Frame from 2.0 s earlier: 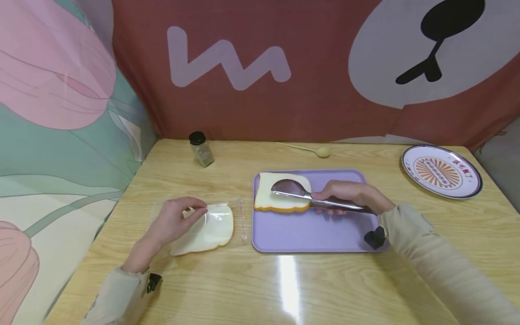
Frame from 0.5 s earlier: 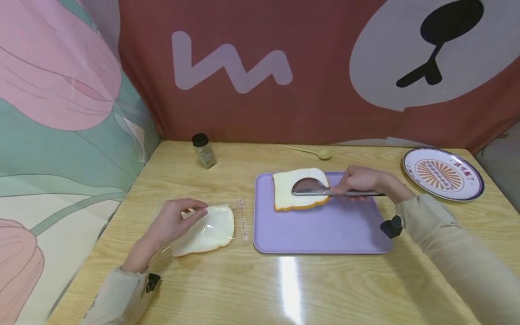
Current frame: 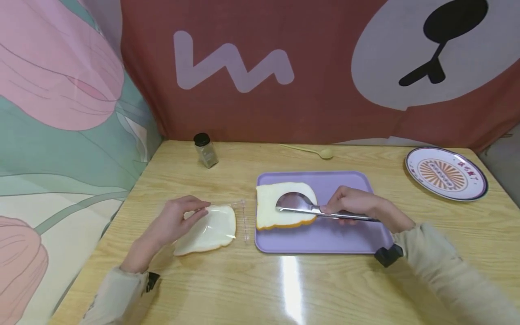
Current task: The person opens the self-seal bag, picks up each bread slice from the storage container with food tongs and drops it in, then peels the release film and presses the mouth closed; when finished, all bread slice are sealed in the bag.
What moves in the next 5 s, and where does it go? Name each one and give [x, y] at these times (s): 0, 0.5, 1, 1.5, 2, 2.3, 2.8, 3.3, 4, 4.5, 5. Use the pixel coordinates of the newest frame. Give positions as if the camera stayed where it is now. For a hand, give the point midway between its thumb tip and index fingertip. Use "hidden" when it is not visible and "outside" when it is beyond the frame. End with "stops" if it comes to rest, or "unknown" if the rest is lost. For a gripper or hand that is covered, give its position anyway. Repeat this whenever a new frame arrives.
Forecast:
metal food tongs: [323, 211] [322, 218] [318, 224] [312, 221] [313, 221] [313, 221] [311, 221] [306, 218] [302, 218] [302, 217] [298, 222]
white bread slice with orange crust: [285, 205] [283, 213] [278, 221] [272, 222] [272, 223] [273, 223] [271, 224] [266, 220] [263, 218] [264, 216] [260, 219]
left hand: [210, 209] [223, 212] [224, 211] [225, 213] [223, 210] [212, 213] [212, 216] [210, 216] [211, 217] [211, 217] [215, 213]
right hand: [328, 217] [327, 225] [324, 231] [317, 228] [318, 228] [317, 229] [317, 229] [311, 224] [308, 224] [308, 224] [305, 229]

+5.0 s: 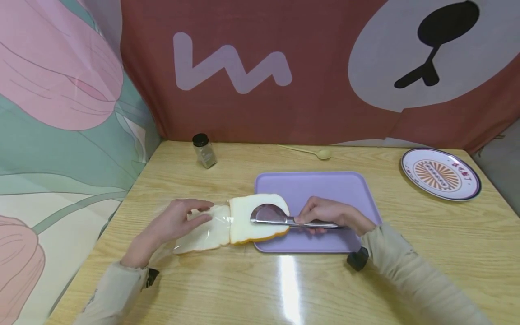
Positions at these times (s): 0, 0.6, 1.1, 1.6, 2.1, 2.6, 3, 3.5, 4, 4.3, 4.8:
metal food tongs: [297, 221] [295, 224] [295, 223] [293, 226] [291, 224] [291, 223] [289, 225] [288, 225] [285, 225] stops
white bread slice with orange crust: [258, 218] [256, 222] [257, 221] [256, 223] [253, 221] [254, 218] [252, 220] [252, 220] [248, 219] [249, 218] [248, 214]
left hand: [214, 212] [227, 218] [225, 217] [226, 218] [224, 218] [225, 217] [224, 215] [223, 215] [223, 216] [219, 213] [219, 212]
right hand: [303, 228] [301, 231] [302, 231] [300, 232] [297, 231] [297, 229] [295, 232] [295, 232] [291, 233] stops

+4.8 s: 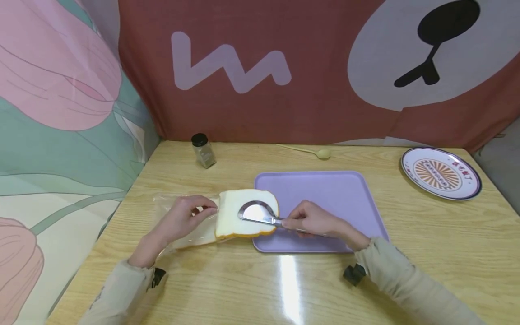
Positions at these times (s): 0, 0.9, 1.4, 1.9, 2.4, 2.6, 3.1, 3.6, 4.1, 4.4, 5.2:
left hand: [218, 212] [217, 209] [221, 230] [223, 227] [230, 233] [230, 218] [231, 210] [228, 211] [228, 208] [229, 207] [224, 206]

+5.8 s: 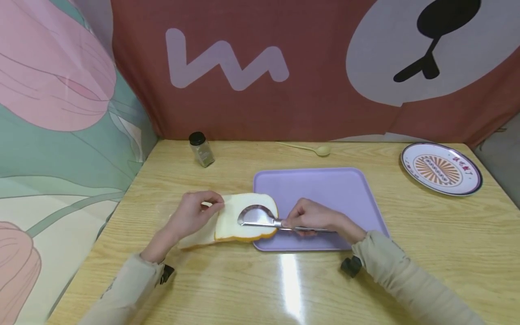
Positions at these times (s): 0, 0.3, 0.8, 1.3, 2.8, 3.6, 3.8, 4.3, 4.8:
metal food tongs: [284, 223] [284, 222] [286, 221] [282, 220] [272, 225] [270, 224] [269, 223] [269, 222] [270, 218]
white bread slice with orange crust: [247, 218] [247, 218] [250, 217] [244, 216] [237, 217] stops
left hand: [225, 205] [226, 207] [223, 204] [229, 206] [223, 207] [204, 204] [200, 211] [197, 215] [196, 210]
right hand: [290, 230] [289, 230] [292, 228] [288, 228] [280, 233] [277, 232] [276, 231] [276, 229] [276, 226]

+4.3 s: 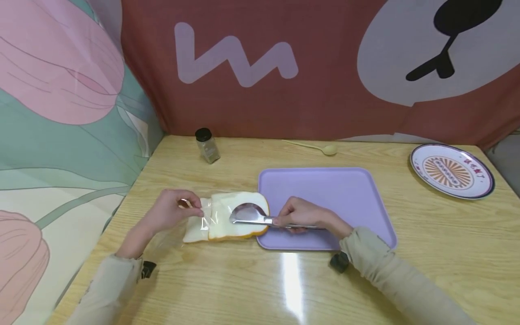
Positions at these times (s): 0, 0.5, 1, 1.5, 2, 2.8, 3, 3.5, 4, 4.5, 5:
metal food tongs: [275, 220] [275, 217] [275, 214] [273, 213] [271, 213] [268, 212] [267, 212] [263, 214] [261, 216] [258, 215] [255, 216]
white bread slice with orange crust: [239, 216] [240, 215] [239, 214] [237, 212] [236, 214] [233, 214] [231, 213] [226, 214] [225, 215] [223, 214] [219, 216]
left hand: [203, 212] [201, 207] [203, 204] [200, 201] [193, 198] [192, 202] [191, 202] [192, 203] [193, 205] [198, 203] [199, 205]
right hand: [281, 228] [281, 225] [282, 220] [279, 219] [278, 220] [275, 219] [273, 219] [268, 223] [268, 223] [265, 222] [260, 224]

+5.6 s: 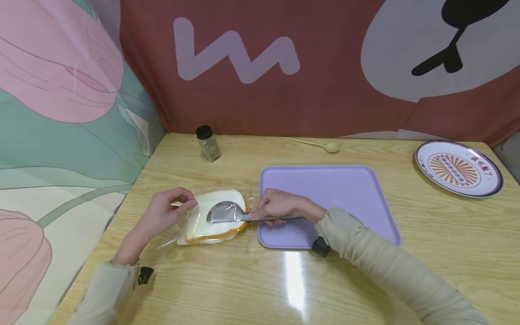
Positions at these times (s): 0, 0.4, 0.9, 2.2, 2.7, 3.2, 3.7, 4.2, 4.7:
metal food tongs: [252, 217] [249, 216] [249, 217] [246, 217] [247, 216] [243, 213] [241, 214] stops
white bread slice with orange crust: [217, 216] [214, 215] [213, 215] [211, 217] [212, 217] [207, 213] [205, 212] stops
left hand: [196, 204] [197, 204] [190, 201] [194, 207] [169, 211] [168, 210] [167, 209] [169, 210] [217, 213]
right hand: [258, 222] [256, 221] [255, 222] [253, 223] [256, 222] [250, 221] [248, 222] stops

